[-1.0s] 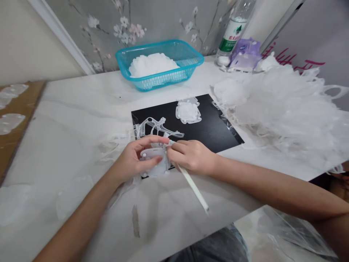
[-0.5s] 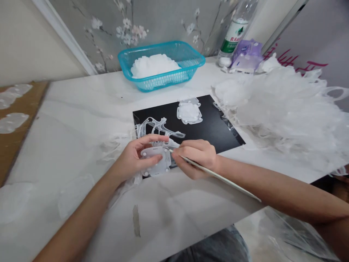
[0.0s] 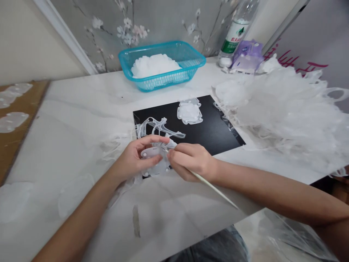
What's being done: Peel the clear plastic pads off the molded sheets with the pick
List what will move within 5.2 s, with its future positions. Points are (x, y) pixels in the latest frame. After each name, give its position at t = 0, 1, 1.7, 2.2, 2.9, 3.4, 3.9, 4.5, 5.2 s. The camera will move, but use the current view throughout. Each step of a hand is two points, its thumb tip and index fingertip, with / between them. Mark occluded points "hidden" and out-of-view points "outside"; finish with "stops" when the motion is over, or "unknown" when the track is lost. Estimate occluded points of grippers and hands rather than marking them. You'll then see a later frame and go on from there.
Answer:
long pale-handled pick: (203, 180) (198, 180) (210, 153) (228, 125) (204, 146) (209, 153) (203, 145) (204, 146) (208, 141)
clear plastic pad: (155, 160) (156, 159) (169, 138) (190, 113) stops
clear molded plastic sheet with pads: (147, 162) (149, 163) (160, 159) (168, 153) (161, 151) (163, 149) stops
left hand: (165, 156)/(168, 142) (164, 158)/(169, 142) (158, 149)/(154, 123) (174, 166)/(170, 145) (167, 163)/(162, 134) (167, 165)/(163, 134) (168, 157)/(169, 142) (169, 160)/(168, 142) (169, 161)/(168, 143)
right hand: (172, 156)/(177, 167) (170, 153)/(173, 163) (181, 130)/(195, 129) (206, 101)/(202, 102) (173, 161)/(176, 160) (174, 163)/(176, 166) (176, 161)/(179, 163) (175, 160)/(177, 163) (180, 159)/(184, 161)

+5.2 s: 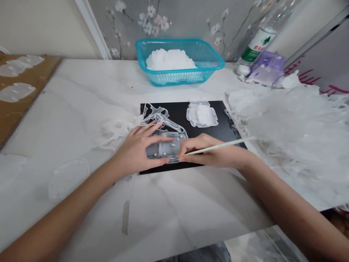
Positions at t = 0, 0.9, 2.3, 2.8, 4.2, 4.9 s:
long pale-handled pick: (216, 147) (243, 158) (214, 183) (213, 183) (213, 179) (218, 142)
clear molded plastic sheet with pads: (166, 146) (169, 146) (165, 149) (163, 148) (162, 155) (175, 145)
left hand: (170, 161)/(171, 142) (169, 160)/(171, 141) (177, 155)/(178, 156) (170, 153)/(171, 169) (186, 177)/(181, 185) (176, 160)/(180, 173)
right hand: (183, 161)/(186, 164) (192, 128)/(178, 127) (175, 149)/(172, 151) (174, 162)/(167, 150) (177, 154)/(176, 150) (206, 111)/(206, 121)

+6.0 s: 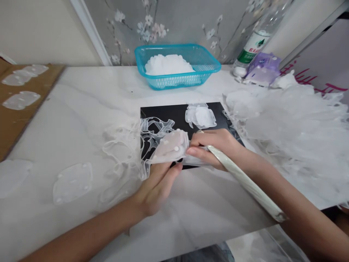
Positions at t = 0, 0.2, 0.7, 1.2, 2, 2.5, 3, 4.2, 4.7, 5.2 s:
long pale-handled pick: (241, 177) (248, 175) (233, 170) (222, 158) (216, 209) (250, 146) (246, 146) (224, 194) (256, 152) (246, 157)
clear molded plastic sheet with pads: (172, 148) (174, 150) (176, 151) (179, 146) (166, 151) stops
left hand: (182, 162)/(189, 148) (182, 164)/(189, 147) (176, 158)/(173, 167) (177, 159)/(164, 174) (169, 148)/(179, 152) (173, 147)/(174, 143) (175, 151)/(175, 139) (177, 157)/(181, 142) (175, 157)/(177, 139) (176, 157)/(179, 139)
right hand: (186, 151)/(196, 157) (186, 151)/(203, 159) (183, 138)/(198, 148) (189, 124)/(202, 139) (176, 207)/(174, 183) (196, 123)/(201, 137) (182, 146)/(188, 149) (185, 153)/(187, 163) (189, 144)/(195, 154) (185, 151)/(187, 158)

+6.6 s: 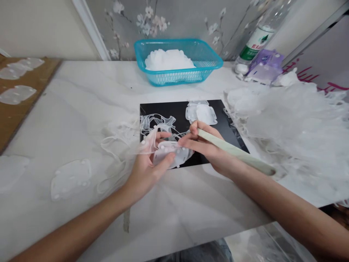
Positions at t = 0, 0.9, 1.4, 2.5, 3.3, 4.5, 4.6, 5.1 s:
long pale-handled pick: (232, 150) (221, 150) (265, 125) (247, 134) (222, 190) (240, 149) (233, 152) (212, 166)
clear molded plastic sheet with pads: (164, 149) (162, 149) (165, 157) (165, 156) (163, 156) (160, 158) stops
left hand: (176, 153)/(170, 136) (160, 144)/(160, 147) (180, 160)/(183, 159) (180, 159)/(181, 143) (179, 162)/(184, 143) (173, 160)/(177, 129) (172, 161)/(175, 127) (171, 166)/(174, 127)
right hand: (181, 141)/(196, 137) (189, 140)/(200, 131) (213, 102)/(204, 113) (188, 148)/(189, 150) (184, 159)/(185, 166) (205, 114)/(200, 117) (203, 114)/(193, 125) (177, 148)/(192, 145)

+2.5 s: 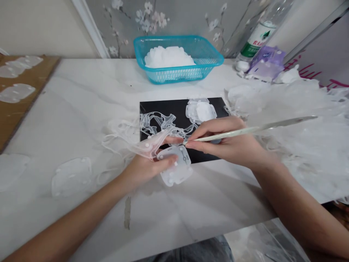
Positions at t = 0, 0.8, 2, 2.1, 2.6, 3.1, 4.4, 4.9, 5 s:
long pale-handled pick: (248, 130) (223, 187) (241, 146) (234, 149) (212, 163) (209, 164) (219, 167) (207, 188) (227, 177)
clear molded plastic sheet with pads: (165, 154) (163, 153) (160, 155) (160, 155) (161, 156) (160, 155) (162, 172) (168, 154) (171, 146)
left hand: (180, 157)/(181, 141) (179, 159)/(184, 141) (173, 158)/(177, 126) (172, 159)/(175, 125) (171, 164)/(174, 124) (170, 153)/(165, 123) (185, 181)/(186, 175) (183, 174)/(182, 166) (193, 174)/(183, 163)
right hand: (188, 145)/(189, 148) (184, 156)/(185, 164) (206, 111)/(201, 114) (203, 111)/(193, 122) (177, 146)/(192, 142) (176, 150)/(192, 140) (178, 146)/(195, 147) (178, 181)/(189, 158) (182, 157)/(196, 151)

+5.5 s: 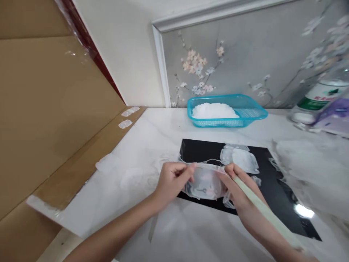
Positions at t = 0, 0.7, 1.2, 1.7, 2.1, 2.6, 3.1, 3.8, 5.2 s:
long pale-handled pick: (262, 208) (266, 188) (277, 199) (285, 193) (256, 183) (254, 179) (246, 194) (248, 191) (245, 187)
clear molded plastic sheet with pads: (205, 181) (205, 168) (202, 176) (218, 167) (210, 173) (205, 173) (204, 172) stops
left hand: (195, 165)/(188, 186) (201, 164)/(193, 158) (190, 176)/(193, 182) (195, 191)/(192, 177) (201, 174)/(207, 176) (202, 185)/(208, 171) (204, 186)/(207, 171) (204, 181)/(207, 169) (203, 182)/(205, 169)
right hand: (217, 172)/(231, 181) (225, 161)/(245, 169) (220, 163)/(235, 175) (236, 173)/(248, 166) (231, 156)/(240, 161) (217, 177)/(225, 185) (211, 184)/(218, 192) (214, 186)/(220, 194) (210, 182)/(215, 190)

